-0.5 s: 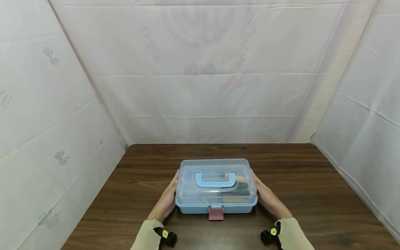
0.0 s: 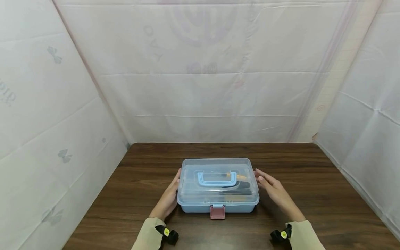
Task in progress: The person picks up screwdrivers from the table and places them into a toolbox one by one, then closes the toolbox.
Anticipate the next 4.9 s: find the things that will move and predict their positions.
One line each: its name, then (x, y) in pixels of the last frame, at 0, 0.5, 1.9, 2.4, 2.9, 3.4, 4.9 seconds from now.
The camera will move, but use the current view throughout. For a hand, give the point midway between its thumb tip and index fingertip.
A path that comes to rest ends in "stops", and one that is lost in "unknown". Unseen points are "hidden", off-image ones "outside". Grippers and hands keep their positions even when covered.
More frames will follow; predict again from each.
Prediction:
right hand: (253, 174) (255, 174) (225, 213) (223, 215) (223, 218) (220, 223) (221, 219)

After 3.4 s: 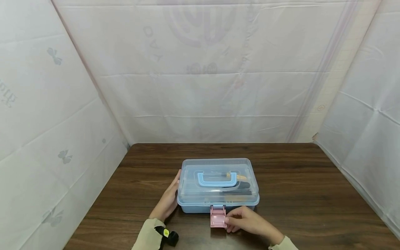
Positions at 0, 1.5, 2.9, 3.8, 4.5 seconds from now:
pink toolbox latch: (218, 219) (218, 213) (218, 202) (218, 208) (218, 207)
right hand: (220, 224) (221, 220) (219, 208) (219, 214) (218, 213)

